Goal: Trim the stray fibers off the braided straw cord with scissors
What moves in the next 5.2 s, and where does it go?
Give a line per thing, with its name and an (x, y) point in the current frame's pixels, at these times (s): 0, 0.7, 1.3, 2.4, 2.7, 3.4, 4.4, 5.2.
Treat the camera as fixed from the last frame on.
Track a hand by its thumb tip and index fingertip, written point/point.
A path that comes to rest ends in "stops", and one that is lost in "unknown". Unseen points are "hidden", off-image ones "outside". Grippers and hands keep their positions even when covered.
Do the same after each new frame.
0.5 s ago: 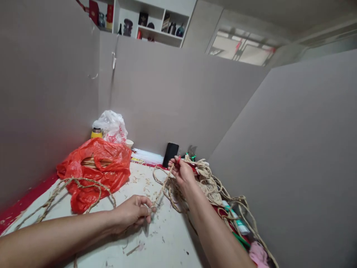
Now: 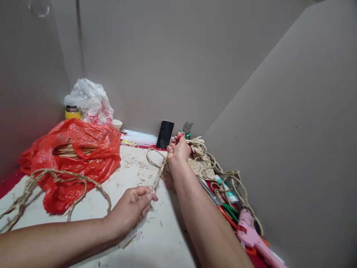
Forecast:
small red-handled scissors: hidden (184, 158) (163, 196) (161, 197) (160, 197) (159, 195) (162, 192) (157, 198)
braided straw cord: (158, 179) (151, 182) (148, 183) (146, 182) (145, 182) (142, 181) (142, 182) (144, 186)
left hand: (156, 192)/(157, 201) (147, 194)/(146, 189) (149, 189)/(145, 187) (149, 189)/(143, 186) (147, 189)/(141, 187) (146, 190)/(140, 187) (147, 190)/(140, 188) (146, 190)/(143, 187)

